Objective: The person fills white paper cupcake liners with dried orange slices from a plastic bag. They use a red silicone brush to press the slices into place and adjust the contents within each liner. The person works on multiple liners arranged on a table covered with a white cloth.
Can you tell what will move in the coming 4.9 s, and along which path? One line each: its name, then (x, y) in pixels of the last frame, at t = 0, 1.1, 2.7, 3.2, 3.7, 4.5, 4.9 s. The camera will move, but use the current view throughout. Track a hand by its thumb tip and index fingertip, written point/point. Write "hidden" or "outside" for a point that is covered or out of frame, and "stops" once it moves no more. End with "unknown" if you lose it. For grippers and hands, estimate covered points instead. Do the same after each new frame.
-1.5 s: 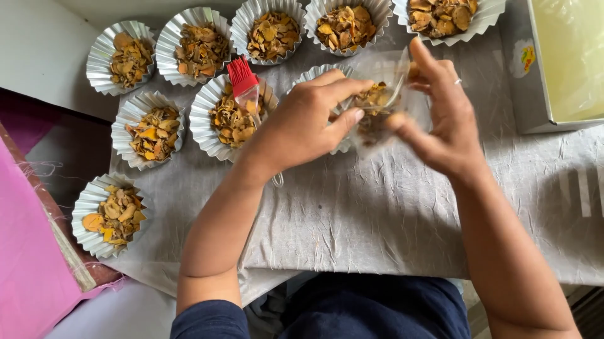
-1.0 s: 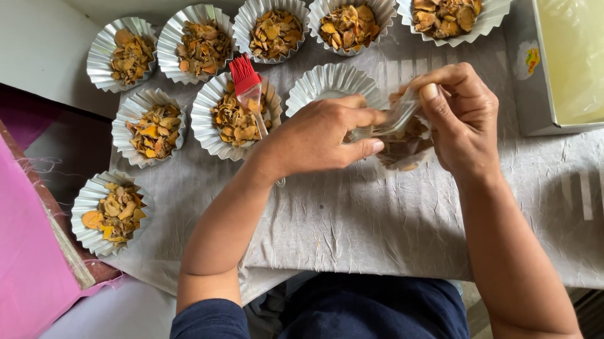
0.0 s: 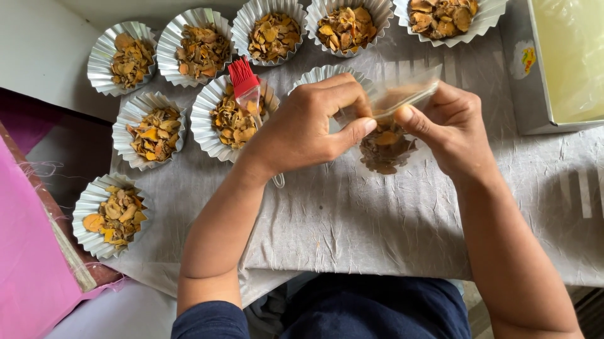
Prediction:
red silicone brush with clear handle: (252, 109) (252, 109) (252, 109) (252, 109) (264, 127) (255, 101) (335, 117)
fluted metal cup: (328, 83) (328, 83) (328, 83) (328, 83) (328, 83) (412, 92) (438, 83)
fluted metal cup of dried slices: (233, 117) (233, 117) (233, 117) (223, 94) (244, 113) (238, 113) (314, 118)
left hand: (371, 125)/(363, 127) (387, 116)/(374, 115) (320, 121)/(290, 109) (301, 106)/(280, 94) (236, 99)/(256, 98) (276, 144)/(276, 122) (340, 157)/(339, 161)
right hand: (398, 114)/(389, 96) (391, 116)/(395, 118) unknown

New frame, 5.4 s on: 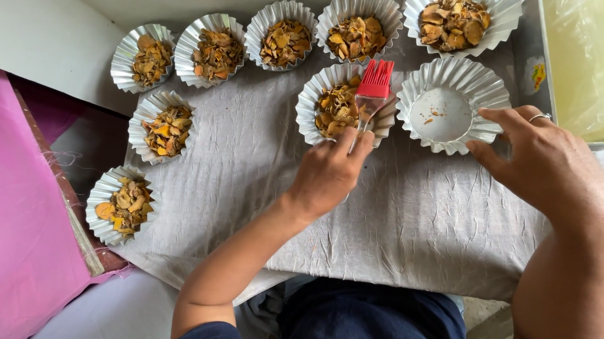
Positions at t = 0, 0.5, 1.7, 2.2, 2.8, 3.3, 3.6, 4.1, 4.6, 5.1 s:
red silicone brush with clear handle: (366, 111) (367, 133) (275, 113) (270, 119) (271, 120) (292, 125) (281, 125) (269, 118) (302, 132) (282, 122)
fluted metal cup: (452, 105) (450, 99) (427, 101) stops
curved brownish dried slice: hidden hidden hidden (394, 80) (464, 100) stops
bright orange dried slice: hidden hidden hidden hidden hidden (368, 100) (408, 68) (446, 103) stops
left hand: (354, 145)/(370, 134) (368, 123)/(370, 123) (318, 99)/(318, 88) (313, 103)/(311, 93) (311, 101)/(308, 94) (333, 114)/(331, 106) (327, 116)/(331, 112) (309, 101)/(309, 95) (343, 115)/(339, 101) (320, 111)/(320, 98)
right hand: (469, 146)/(484, 109) (464, 147)/(473, 113) (359, 100)/(358, 96) (406, 70)/(401, 67) (352, 123)/(352, 119) (370, 97)/(373, 94) (405, 64)/(417, 62) (362, 124)/(363, 115) (358, 98)/(353, 91) (433, 94)/(436, 82)

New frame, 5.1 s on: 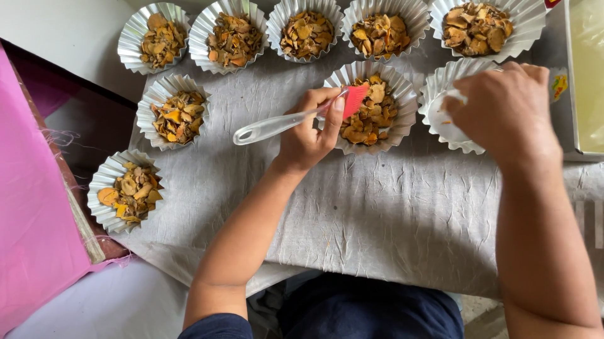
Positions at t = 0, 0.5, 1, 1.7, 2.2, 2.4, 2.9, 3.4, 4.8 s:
red silicone brush with clear handle: (302, 116) (301, 119) (304, 113) (296, 110) (314, 121) (303, 117) (295, 114) (317, 125) (325, 123)
long narrow dried slice: hidden hidden (378, 92) (463, 128) (463, 128) (463, 128) (463, 128) hidden hidden
oval tan dried slice: hidden hidden hidden hidden (389, 89) (440, 112) (440, 112) hidden hidden
left hand: (340, 107)/(339, 94) (344, 102)/(343, 93) (344, 105)/(345, 95) (335, 99)/(333, 86) (354, 114)/(352, 97) (345, 106)/(344, 93) (336, 94)/(332, 82) (355, 117)/(352, 103) (356, 110)/(352, 92)
right hand: (450, 98)/(452, 86) (374, 114)/(376, 116) (389, 98)/(388, 88) (369, 106)/(397, 107) (390, 87)/(382, 91) (452, 80)/(468, 97) (362, 141)/(360, 133) (391, 103)/(381, 94) (401, 93)/(396, 88)

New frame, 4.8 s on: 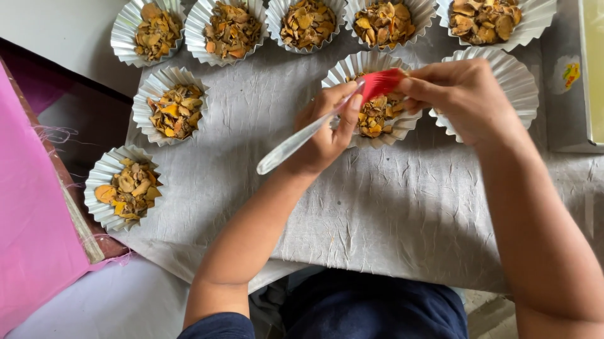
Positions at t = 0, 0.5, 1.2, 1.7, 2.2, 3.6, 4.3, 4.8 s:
red silicone brush with clear handle: (326, 120) (306, 109) (305, 104) (288, 102) (288, 105) (310, 115) (310, 107) (311, 106)
left hand: (357, 107)/(354, 88) (342, 92)/(338, 74) (350, 96)/(352, 87) (329, 84)/(325, 71) (331, 88)/(326, 71) (355, 105)/(354, 91) (350, 93)/(350, 83) (353, 89)/(353, 81)
right hand: (403, 88)/(398, 83) (422, 89)/(427, 70) (414, 100)/(415, 96) (389, 99)/(388, 83) (387, 97)/(383, 95) (396, 90)/(402, 93) (428, 94)/(441, 88) (380, 120)/(392, 120)

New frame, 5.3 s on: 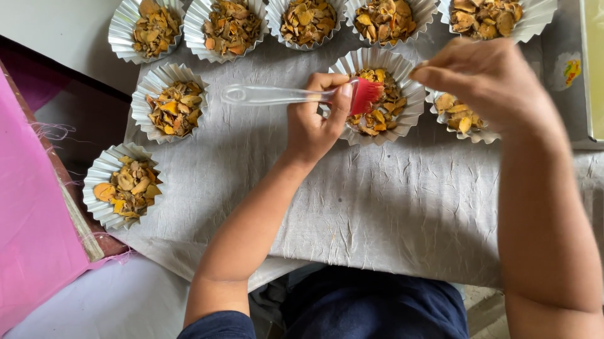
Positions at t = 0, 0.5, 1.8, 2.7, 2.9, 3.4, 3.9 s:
red silicone brush with clear handle: (302, 95) (290, 90) (279, 94) (306, 98) (300, 97) (288, 98) (317, 98)
left hand: (347, 91)/(350, 86) (333, 81)/(333, 73) (322, 79)/(320, 69) (352, 95)/(351, 87) (342, 87)/(343, 77) (331, 79)/(327, 69) (353, 92)/(352, 83)
right hand: (421, 77)/(418, 80) (384, 107)/(409, 110) (393, 93)/(405, 84) (441, 57)/(437, 50) (476, 88)/(499, 99) (357, 120)/(356, 111) (398, 81)/(392, 76)

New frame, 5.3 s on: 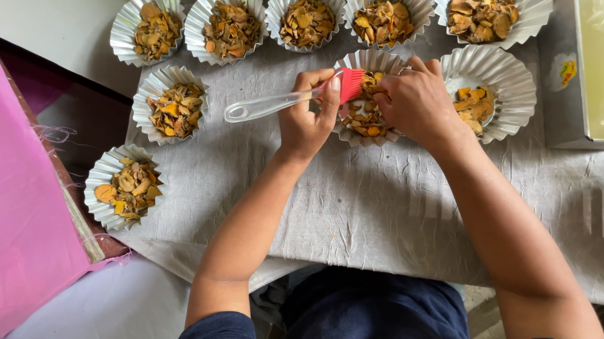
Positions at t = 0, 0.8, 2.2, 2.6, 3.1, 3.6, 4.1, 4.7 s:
red silicone brush with clear handle: (295, 97) (292, 98) (324, 105) (305, 101) (300, 104) (304, 100) (299, 98) (307, 110)
left hand: (336, 84)/(334, 75) (337, 87)/(334, 78) (357, 98)/(357, 87) (343, 88)/(340, 75) (340, 85)/(336, 74) (343, 90)/(341, 79) (341, 87)/(337, 77) (352, 101)/(351, 90)
right hand: (375, 97)/(383, 99) (403, 82)/(401, 80) (403, 83)/(403, 76) (420, 87)/(437, 78) (372, 103)/(375, 103) (442, 67)/(445, 66) (364, 128)/(363, 98) (387, 94)/(386, 86)

